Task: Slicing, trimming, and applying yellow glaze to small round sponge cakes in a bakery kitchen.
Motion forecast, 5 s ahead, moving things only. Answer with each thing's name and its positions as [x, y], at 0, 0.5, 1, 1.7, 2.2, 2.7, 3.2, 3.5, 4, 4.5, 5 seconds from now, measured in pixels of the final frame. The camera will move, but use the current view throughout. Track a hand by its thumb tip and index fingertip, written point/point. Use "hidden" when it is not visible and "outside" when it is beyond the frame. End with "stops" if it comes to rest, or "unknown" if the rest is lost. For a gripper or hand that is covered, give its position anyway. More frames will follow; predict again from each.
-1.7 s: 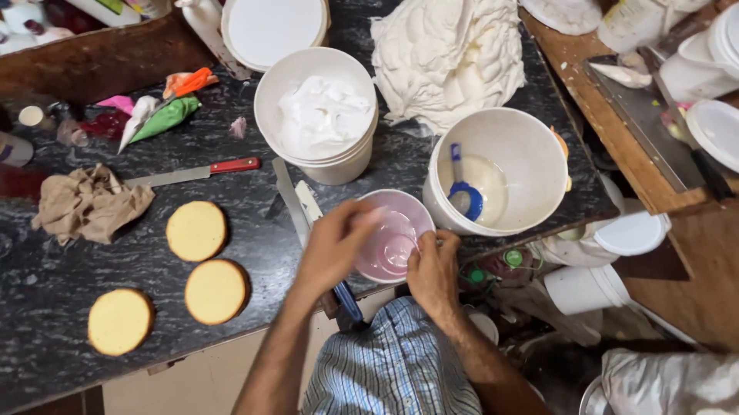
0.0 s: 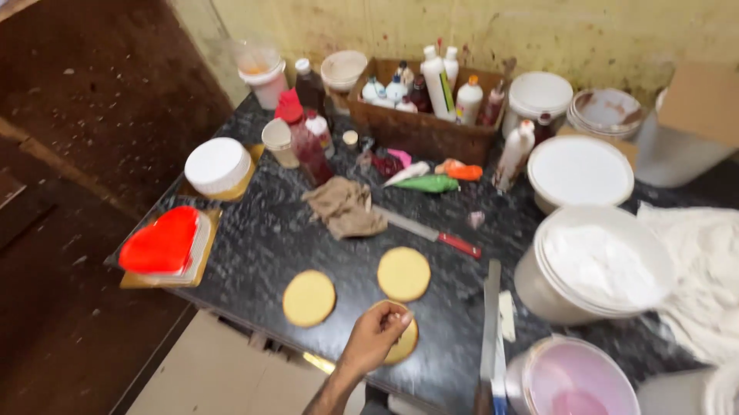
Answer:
small stained pinkish-white bucket: [572, 380] hidden hidden [576, 389] [572, 386] [579, 384] [580, 389] [580, 390] [580, 388] outside outside
white bottle with green-yellow label: [436, 83] [434, 75] [465, 52] [489, 313] [477, 314] [503, 313] [517, 320] [525, 310] [544, 347] [441, 217] [513, 179]
left hand: [411, 316]/[409, 318] [438, 61]/[418, 50] [472, 60]/[456, 49] [488, 321]/[491, 299] [479, 318]/[478, 296] [520, 336]/[551, 333] [536, 353]/[564, 353] [554, 351]/[585, 352] [535, 374]/[562, 331] [463, 199]/[448, 162] [523, 182]/[513, 151]

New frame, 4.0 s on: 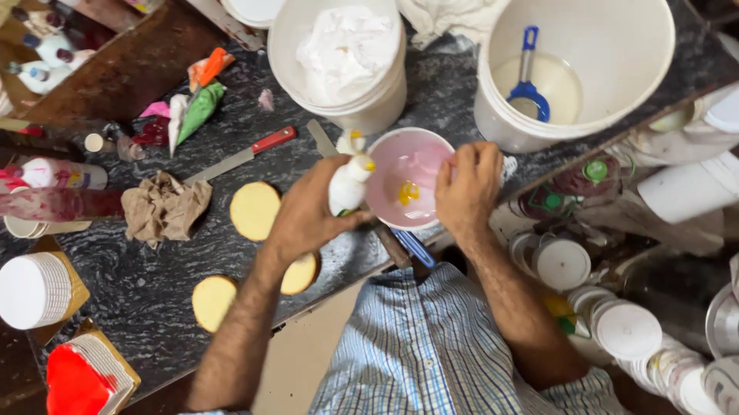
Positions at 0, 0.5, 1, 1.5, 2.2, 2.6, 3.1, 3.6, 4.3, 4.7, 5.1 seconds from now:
small translucent pink cup: [428, 161] [428, 161] [428, 161] [428, 161] [404, 166] [360, 186] [305, 212] [298, 220] [350, 206] [302, 188] [234, 182]
small stained pinkish-white bucket: [410, 179] [455, 184] [436, 212] [437, 175] [398, 183] [346, 206] [335, 213] [335, 215] [335, 211] [321, 189] [319, 205]
white bottle with green-yellow label: [349, 184] [189, 157] [236, 35] [248, 50] stops
left hand: [360, 212]/[346, 159] [175, 123]/[111, 106] [237, 31]/[187, 9] [379, 219]/[367, 206] [385, 228]/[348, 192] [342, 254]/[303, 220] [328, 253]/[296, 226] [330, 259]/[293, 230] [334, 254]/[296, 225] [304, 231]/[298, 208] [255, 228]/[221, 220]
right hand: [444, 163]/[453, 161] [480, 197]/[492, 155] [456, 238]/[478, 200] [466, 187]/[475, 145] [406, 170]/[409, 169] [356, 206]/[350, 195] [325, 208]/[313, 192] [317, 228]/[293, 223] [354, 203]/[350, 193] [314, 185]/[310, 169] [243, 178]/[240, 163]

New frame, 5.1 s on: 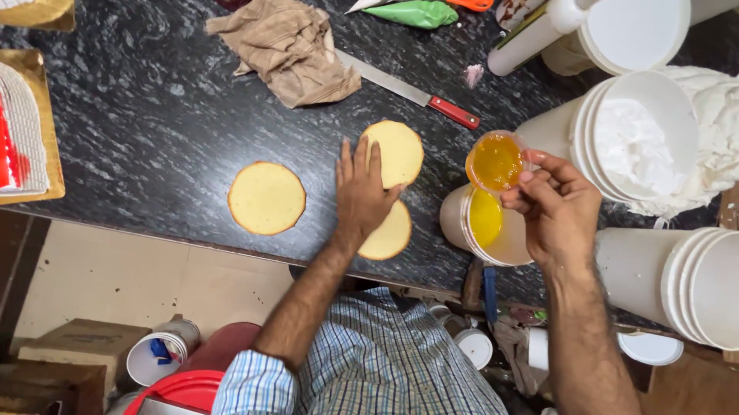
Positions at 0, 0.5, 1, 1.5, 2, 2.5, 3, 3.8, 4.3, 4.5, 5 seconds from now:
small translucent pink cup: [498, 161] [465, 142] [468, 117] [455, 152] [460, 103] [464, 146] [464, 173] [451, 198] [431, 225] [428, 202] [433, 229]
left hand: [403, 183]/[377, 144] [410, 202]/[370, 139] [411, 188]/[358, 128] [402, 200]/[351, 139] [405, 191]/[358, 128] [404, 213]/[361, 147] [395, 273]/[357, 204] [409, 265]/[358, 200] [397, 261]/[339, 212] [398, 262]/[340, 211] [402, 271]/[349, 221]
right hand: [527, 174]/[528, 156] [488, 149]/[492, 133] [489, 127]/[492, 113] [477, 157]/[482, 140] [479, 113]/[487, 97] [486, 154]/[494, 136] [485, 183]/[492, 163] [472, 213]/[480, 195] [451, 237]/[458, 218] [448, 217]/[458, 199] [452, 239]/[460, 226]

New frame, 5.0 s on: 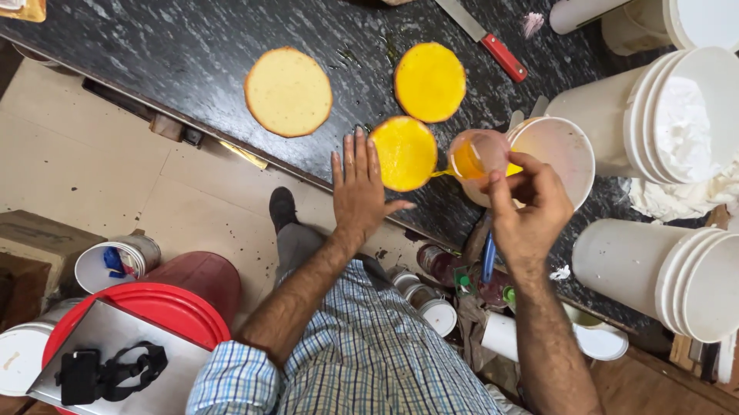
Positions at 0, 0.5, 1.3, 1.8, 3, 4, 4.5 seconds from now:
small translucent pink cup: [479, 156] [489, 134] [453, 142] [646, 225] [458, 141] [429, 119] [375, 74]
small stained pinkish-white bucket: [536, 165] [536, 165] [536, 165] [536, 165] [523, 8] outside outside
left hand: [414, 210]/[372, 144] [424, 222]/[397, 142] [414, 202]/[370, 136] [484, 196]/[442, 130] [445, 107]/[469, 24] [333, 48]/outside [282, 68]/[216, 11]
right hand: [499, 169]/[513, 155] [499, 153]/[514, 144] [460, 168]/[467, 168] [646, 246]/[663, 249] [480, 154]/[481, 140] [452, 130]/[454, 115] [400, 84]/[403, 66]

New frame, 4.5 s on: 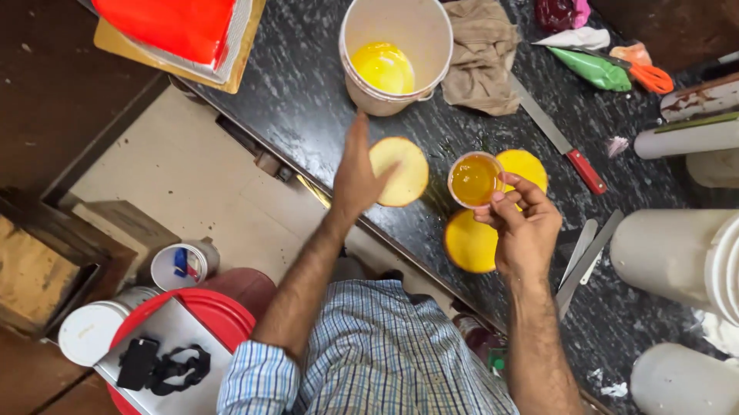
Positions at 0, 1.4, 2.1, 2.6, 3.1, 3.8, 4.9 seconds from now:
small translucent pink cup: [477, 180] [493, 166] [488, 134] [497, 178] [469, 143] [480, 166] [596, 179]
small round sponge cake: [396, 172] [410, 168] stops
left hand: [398, 158]/[359, 109] [432, 250]/[419, 176] [428, 210]/[389, 139] [432, 230]/[395, 168] [425, 208]/[371, 154] [424, 207]/[373, 155] [446, 222]/[421, 156]
right hand: [497, 193]/[502, 177] [510, 180]/[521, 164] [505, 149]/[515, 134] [515, 192]/[527, 177] [486, 158]/[499, 142] [497, 179]/[508, 164] [609, 196]/[625, 187]

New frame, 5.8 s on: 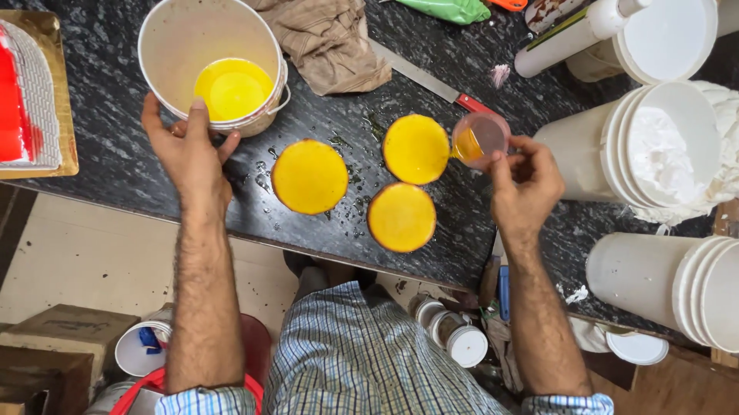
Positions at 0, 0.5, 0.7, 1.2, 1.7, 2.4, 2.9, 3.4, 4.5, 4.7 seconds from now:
small translucent pink cup: [480, 139] [459, 194] [421, 220] [435, 223] hidden hidden hidden hidden hidden hidden
small stained pinkish-white bucket: [215, 65] [293, 83] [348, 116] [440, 158] [498, 194] [556, 250] [589, 290] [624, 295] [610, 302] [618, 295]
left hand: [195, 108]/[151, 98] [277, 157]/[209, 114] [340, 196]/[286, 148] [411, 256]/[414, 230] [446, 278]/[482, 270] [486, 330]/[531, 342] [502, 352]/[560, 392] [513, 340]/[595, 404] [535, 378]/outside [536, 371]/outside
right hand: [500, 151]/[511, 142] [482, 205]/[489, 190] [446, 226]/[449, 211] [460, 228]/[459, 213] [474, 230]/[470, 216] [475, 230]/[482, 218] unknown

